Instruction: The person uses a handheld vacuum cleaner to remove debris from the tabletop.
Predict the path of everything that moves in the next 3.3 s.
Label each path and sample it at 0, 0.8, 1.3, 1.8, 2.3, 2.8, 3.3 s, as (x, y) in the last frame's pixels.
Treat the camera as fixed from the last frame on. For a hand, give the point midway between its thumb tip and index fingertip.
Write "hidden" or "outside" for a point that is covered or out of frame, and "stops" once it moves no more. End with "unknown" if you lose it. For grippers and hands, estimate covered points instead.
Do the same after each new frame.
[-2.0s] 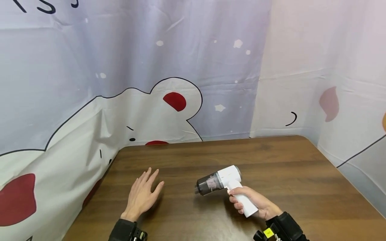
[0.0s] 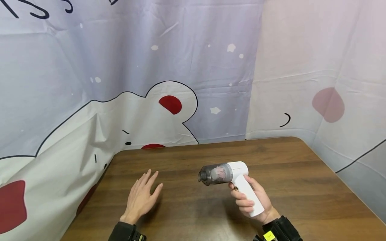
white handheld vacuum cleaner: (235, 178) (238, 174) (232, 169) (238, 163) (270, 158) (299, 161) (305, 162)
right hand: (241, 183) (239, 187) (233, 180) (242, 173) (273, 169) (300, 172) (306, 172)

